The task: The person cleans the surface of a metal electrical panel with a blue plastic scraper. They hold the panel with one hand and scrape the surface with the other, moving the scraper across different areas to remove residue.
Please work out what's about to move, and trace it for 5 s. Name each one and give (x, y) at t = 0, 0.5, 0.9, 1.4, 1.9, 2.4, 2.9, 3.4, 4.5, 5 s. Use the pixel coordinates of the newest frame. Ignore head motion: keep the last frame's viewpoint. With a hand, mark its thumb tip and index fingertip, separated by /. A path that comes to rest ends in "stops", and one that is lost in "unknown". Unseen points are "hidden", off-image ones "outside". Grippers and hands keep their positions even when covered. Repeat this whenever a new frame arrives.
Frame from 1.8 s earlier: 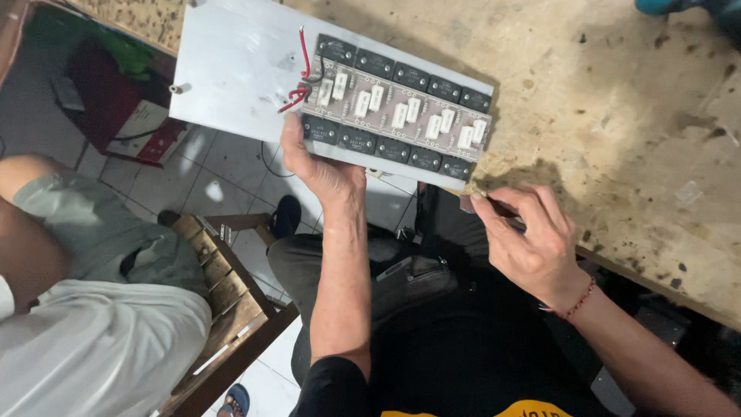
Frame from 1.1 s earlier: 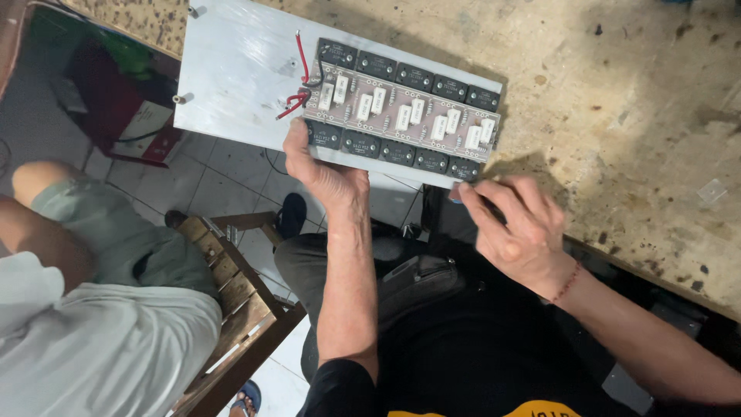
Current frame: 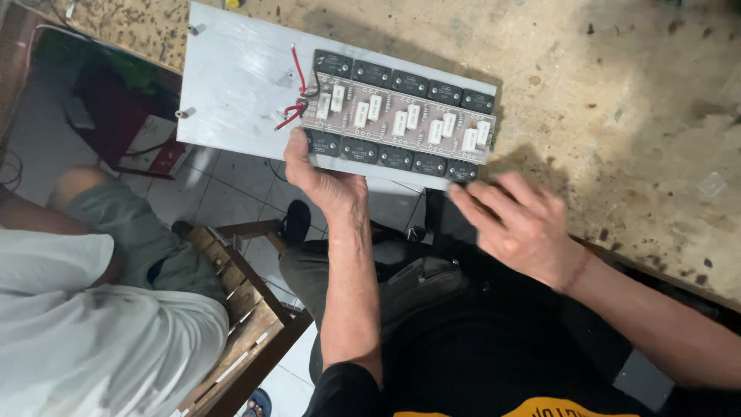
aluminum heatsink panel with circuit board: (337, 103) (336, 108) (337, 107) (335, 105) (338, 106) (338, 107) (335, 109) (341, 102) (353, 102) (444, 25)
small blue scraper: (477, 202) (469, 203) (471, 203) (483, 202) (467, 197) (516, 205) (598, 170) (417, 190) (624, 173) (659, 164)
left hand: (297, 128)/(303, 122) (296, 126)/(300, 121) (294, 124)/(297, 119) (294, 123)/(300, 117) (296, 123)/(298, 117) (296, 123)/(296, 119) (296, 138)/(310, 109) (304, 124)/(302, 123) (316, 125)/(319, 155) (375, 15)/outside
right hand: (483, 201)/(456, 190) (467, 197)/(450, 196) (468, 204)/(454, 198) (482, 197)/(463, 200) (465, 189)/(452, 193) (518, 204)/(517, 199) (590, 182)/(597, 187) (425, 188)/(398, 184) (637, 193)/(597, 175) (685, 179)/(653, 156)

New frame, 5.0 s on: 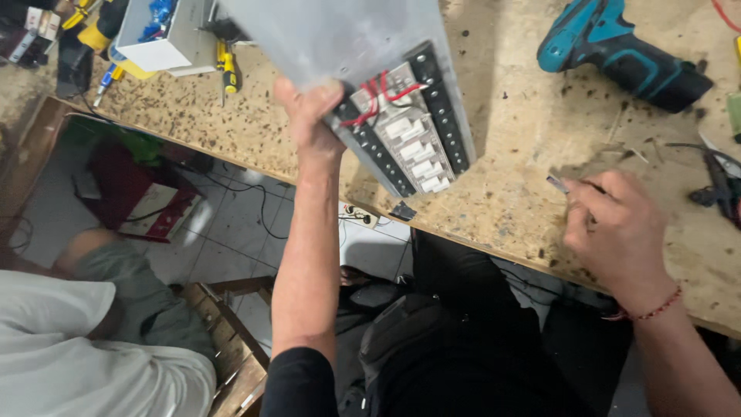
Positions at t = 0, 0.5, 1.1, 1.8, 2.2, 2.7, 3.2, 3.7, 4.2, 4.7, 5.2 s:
aluminum heatsink panel with circuit board: (384, 98) (419, 92) (419, 81) (415, 74) (418, 77) (421, 85) (423, 87) (423, 90) (424, 90) (425, 97) (424, 88)
small blue scraper: (570, 190) (559, 193) (488, 110) (474, 20) (477, 52) (502, 65) (505, 57) (508, 46) (513, 49) (565, 37) (500, 53)
left hand: (331, 94)/(314, 79) (373, 69)/(371, 73) (352, 35)/(357, 71) (350, 25)/(374, 35) (352, 30)/(357, 67) (356, 37)/(369, 61) (361, 58)/(376, 57) (367, 73)/(373, 88) stops
right hand: (591, 201)/(564, 184) (563, 192)/(550, 172) (492, 109)/(492, 113) (477, 27)/(481, 28) (479, 56)/(483, 77) (509, 68)/(514, 97) (489, 22)/(478, 51) (539, 21)/(555, 65) (521, 28)/(576, 87) (568, 17)/(614, 66) (584, 34)/(571, 44)

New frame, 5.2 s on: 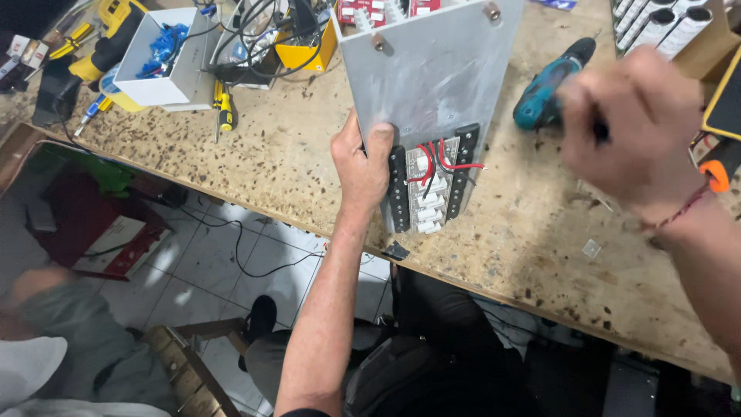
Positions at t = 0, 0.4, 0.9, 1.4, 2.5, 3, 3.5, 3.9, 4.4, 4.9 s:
small blue scraper: (500, 113) (464, 120) (452, 86) hidden (446, 82) (449, 83) (463, 74) (465, 80) (468, 86) (471, 93)
right hand: (570, 103)/(559, 111) (449, 99)/(501, 126) (424, 78)/(503, 110) (468, 77)/(496, 110) (443, 82)/(502, 113) (442, 91)/(500, 111) (464, 74)/(507, 105) (449, 104)/(510, 126) (484, 91)/(507, 121) (492, 90)/(514, 123)

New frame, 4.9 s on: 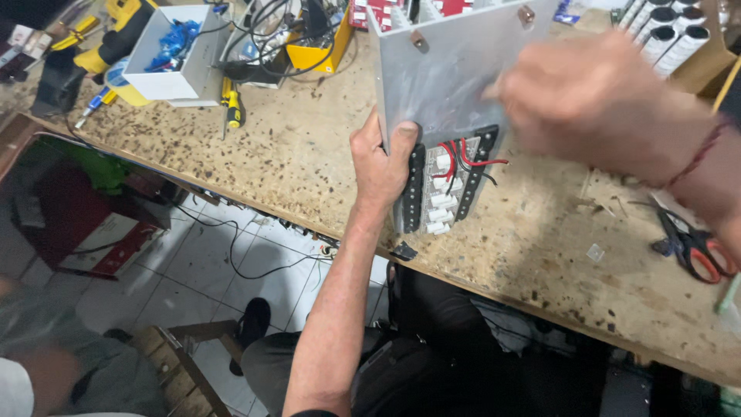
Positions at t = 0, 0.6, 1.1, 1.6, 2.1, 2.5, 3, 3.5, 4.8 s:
small blue scraper: (491, 93) (482, 109) (476, 122) (484, 121) (492, 121) (499, 120) (505, 121) (513, 122) (519, 158)
right hand: (512, 90)/(533, 123) (526, 88)/(520, 119) (538, 92)/(518, 128) (525, 108)/(539, 130) (533, 92)/(528, 117) (560, 95)/(566, 137) (524, 68)/(574, 100) (509, 109)/(548, 125) (511, 124)/(524, 162)

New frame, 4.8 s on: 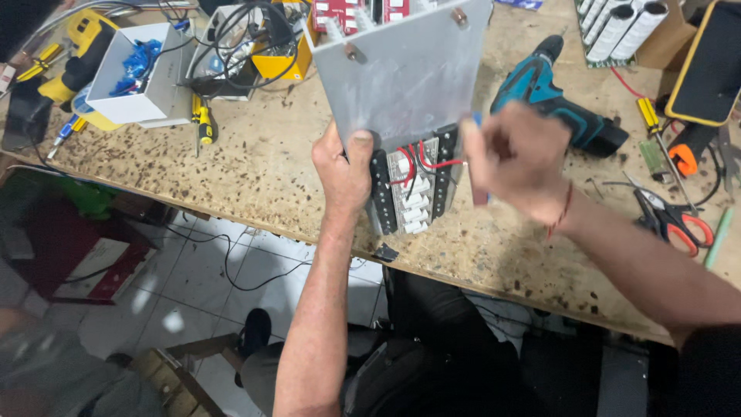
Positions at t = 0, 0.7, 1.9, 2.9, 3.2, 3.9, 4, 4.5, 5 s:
aluminum heatsink panel with circuit board: (412, 139) (411, 140) (399, 143) (398, 145) (404, 142) (406, 136) stops
small blue scraper: (478, 156) (469, 120) (387, 123) (365, 114) (369, 149) (373, 110) (374, 104) (380, 81) (387, 55)
left hand: (364, 130)/(360, 144) (356, 130)/(361, 145) (335, 134)/(365, 145) (332, 128)/(366, 144) (333, 127)/(361, 155) (331, 118)/(364, 150) stops
right hand: (467, 123)/(484, 160) (453, 108)/(472, 128) (411, 102)/(437, 134) (383, 107)/(416, 130) (397, 129)/(411, 156) (412, 110)/(419, 134) (382, 96)/(411, 115) (386, 100)/(394, 137) (389, 46)/(401, 72)

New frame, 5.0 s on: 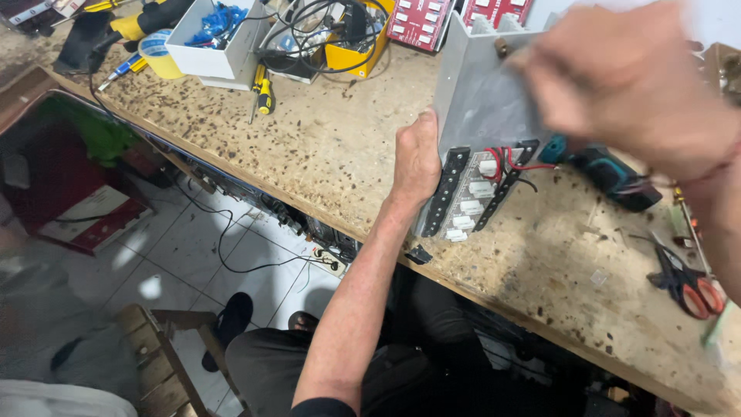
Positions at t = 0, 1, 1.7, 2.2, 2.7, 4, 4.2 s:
small blue scraper: (513, 63) (496, 96) hidden hidden hidden (528, 106) (528, 124)
right hand: (520, 55)/(520, 81) (513, 103)/(521, 129) (527, 117)/(537, 146) (538, 113)/(545, 134) (538, 115)/(534, 136) (532, 111)/(564, 138) (561, 112)/(567, 129)

